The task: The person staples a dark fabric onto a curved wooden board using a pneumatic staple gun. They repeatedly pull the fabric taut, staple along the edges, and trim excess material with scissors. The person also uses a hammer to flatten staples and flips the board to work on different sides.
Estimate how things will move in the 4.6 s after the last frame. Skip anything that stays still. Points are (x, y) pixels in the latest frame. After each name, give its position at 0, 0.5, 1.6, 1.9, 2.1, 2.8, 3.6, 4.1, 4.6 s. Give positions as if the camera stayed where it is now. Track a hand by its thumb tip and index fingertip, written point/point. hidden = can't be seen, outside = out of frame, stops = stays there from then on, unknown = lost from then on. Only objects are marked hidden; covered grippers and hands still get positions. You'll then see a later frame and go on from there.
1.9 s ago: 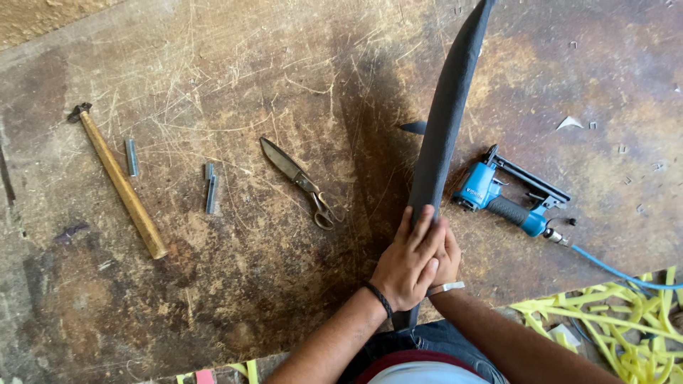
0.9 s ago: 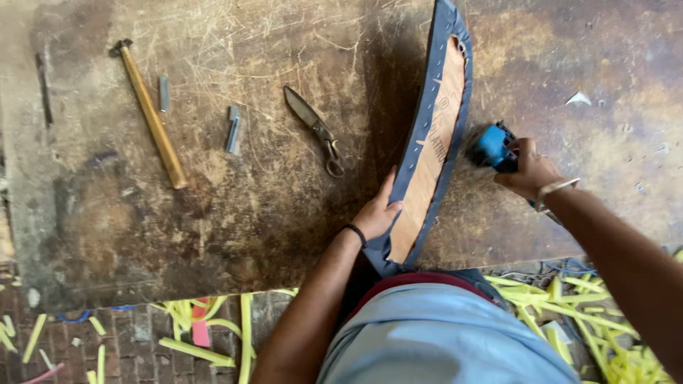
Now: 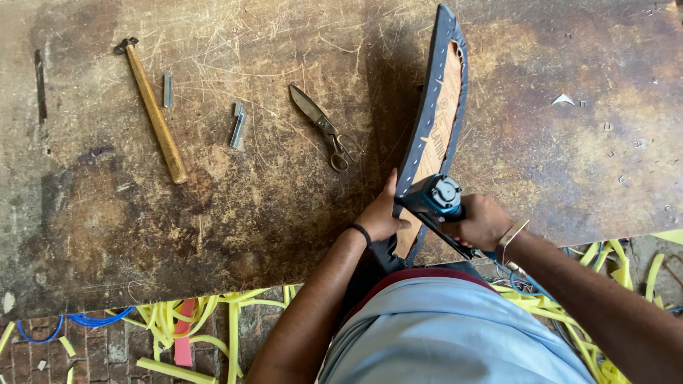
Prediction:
long curved panel upholstered in dark fabric: (435, 133) (437, 137) (384, 176) (400, 181) (403, 181) (436, 280) outside stops
blue pneumatic staple gun: (440, 208) (421, 226) (573, 160) (649, 173) stops
left hand: (410, 226)/(390, 169) (387, 249)/(377, 198) (317, 243)/(312, 215) (327, 235)/(304, 181) (322, 236)/(303, 172) (330, 235)/(353, 188) (382, 319)/(404, 312) (336, 213)/(352, 207) (327, 222)/(341, 212)
right hand: (442, 228)/(451, 230) (428, 249)/(437, 243) (522, 171)/(529, 154) (471, 204)/(507, 161) (471, 203)/(509, 164) (539, 371)/(530, 358) outside outside outside

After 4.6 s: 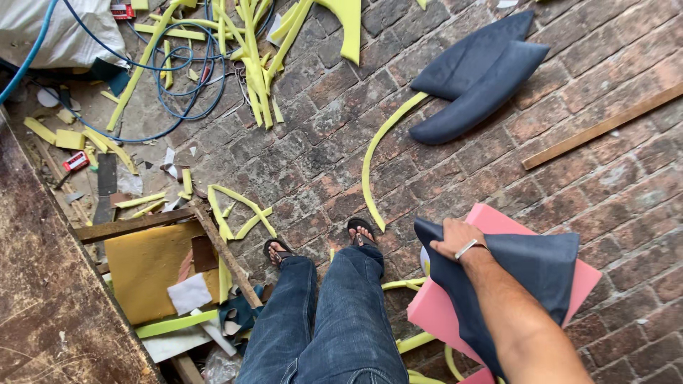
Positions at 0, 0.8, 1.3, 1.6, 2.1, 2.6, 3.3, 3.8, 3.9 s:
triangular wooden board with dark fabric cover: (507, 279) (225, 212) (130, 241) (116, 273) (56, 284) (74, 280) (85, 285) (94, 287) (93, 285)
left hand: outside/(230, 365) (228, 327)/(184, 301) (99, 370)/(82, 370) outside (140, 333)/(147, 346) (141, 355)/(164, 351) (179, 352)/(185, 358) (181, 351)/(185, 360) (175, 351)/(181, 357)
right hand: (434, 244)/(449, 228) (313, 11)/(326, 16) (165, 82)/(177, 87) (163, 147)/(182, 150) (168, 163)/(173, 160) (169, 175)/(176, 173) (173, 156)/(186, 156) (179, 146)/(184, 150) (179, 145)/(185, 146)

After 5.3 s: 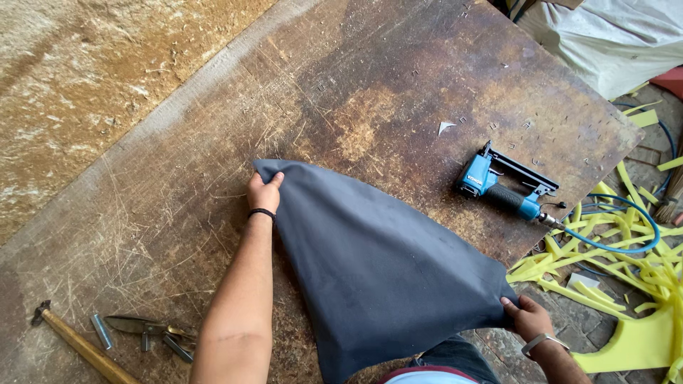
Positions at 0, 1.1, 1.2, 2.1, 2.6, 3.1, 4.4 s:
triangular wooden board with dark fabric cover: (379, 267) (340, 268) (345, 274) (343, 257) (351, 250) (344, 249) (329, 269)
left hand: (281, 172)/(275, 170) (195, 360)/(202, 356) (220, 369)/(223, 365) (346, 279)/(338, 266) (456, 252)/(459, 234) (456, 249)/(454, 228) (448, 238)/(411, 224)
right hand: (503, 299)/(502, 300) (482, 244)/(478, 235) (480, 243)/(475, 238) (472, 224)/(477, 221) (462, 220)/(460, 228) (469, 228)/(469, 232) (457, 263)/(466, 278)

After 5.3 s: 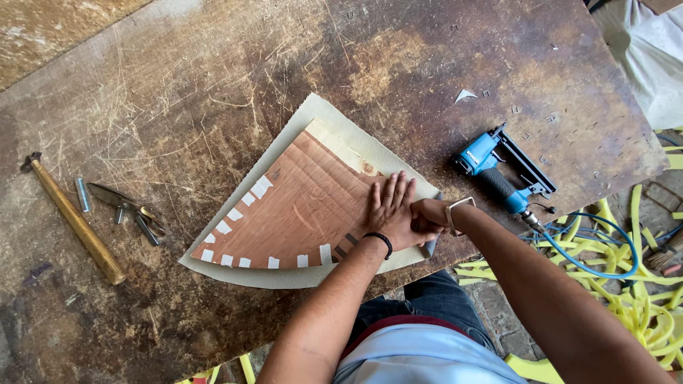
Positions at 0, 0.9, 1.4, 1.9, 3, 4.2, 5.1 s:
blue pneumatic staple gun: (502, 171) (499, 164) (446, 247) (442, 244) (538, 163) (538, 163) (507, 171)
triangular wooden board with dark fabric cover: (307, 203) (311, 204) (305, 205) (305, 203) (335, 197) (313, 182) (308, 194)
left hand: (430, 239)/(412, 176) (419, 224)/(412, 173) (409, 220)/(411, 173) (405, 222)/(411, 175) (378, 223)/(375, 203) (389, 180)/(363, 156) (406, 192)/(399, 188)
right hand: (414, 214)/(419, 225) (493, 189)/(514, 159) (448, 276)/(461, 277) (444, 271)/(456, 271) (434, 222)/(428, 224) (402, 194)/(398, 201) (498, 200)/(515, 181)

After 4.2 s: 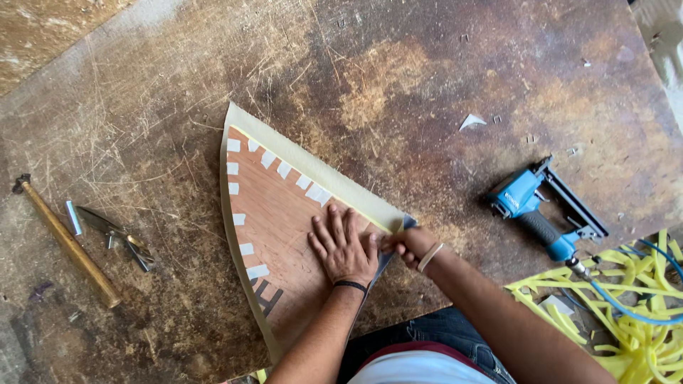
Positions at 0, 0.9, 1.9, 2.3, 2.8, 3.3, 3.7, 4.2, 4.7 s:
blue pneumatic staple gun: (544, 211) (509, 216) (524, 238) (544, 237) stops
triangular wooden board with dark fabric cover: (293, 229) (289, 242) (287, 265) (284, 271) (286, 267) (280, 269) (268, 270) stops
left hand: (374, 230)/(346, 203) (393, 240)/(386, 235) (358, 337)/(344, 335) (358, 271)/(353, 275) (362, 205)/(336, 190) (356, 206)/(335, 185) (356, 206)/(337, 186) (388, 230)/(344, 192) (384, 226)/(353, 190)
right hand: (391, 236)/(387, 244) (496, 250)/(518, 227) (510, 261)/(543, 232) (429, 241)/(443, 209) (416, 212)/(416, 206) (424, 217)/(422, 220) (401, 226)/(402, 224) (375, 253)/(378, 241) (497, 250)/(550, 229)

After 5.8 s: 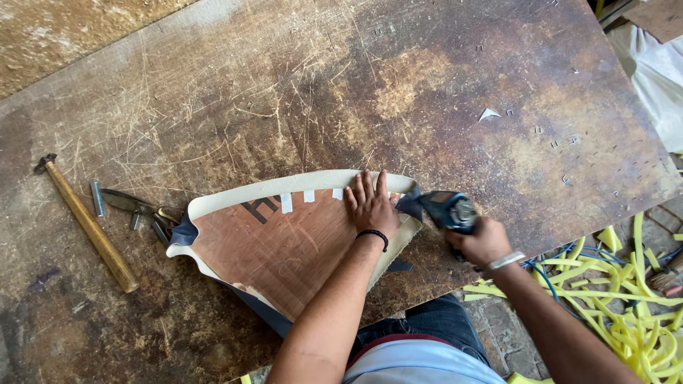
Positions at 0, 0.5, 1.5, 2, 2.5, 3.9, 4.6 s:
blue pneumatic staple gun: (448, 211) (509, 205) (524, 224) (524, 224) (524, 224) (524, 224) (304, 207)
triangular wooden board with dark fabric cover: (297, 240) (299, 250) (350, 232) (333, 238) (323, 235) (295, 211) (287, 229)
left hand: (393, 195)/(382, 167) (343, 177)/(309, 151) (227, 287)/(213, 280) (322, 161)/(349, 144) (315, 180)/(339, 182) (241, 175)/(227, 178) (239, 186)/(217, 196)
right hand: (447, 234)/(461, 234) (488, 222)/(497, 199) (354, 163)/(356, 124) (325, 215)/(352, 134) (343, 200)/(352, 196) (444, 175)/(469, 161) (353, 219)/(356, 199)

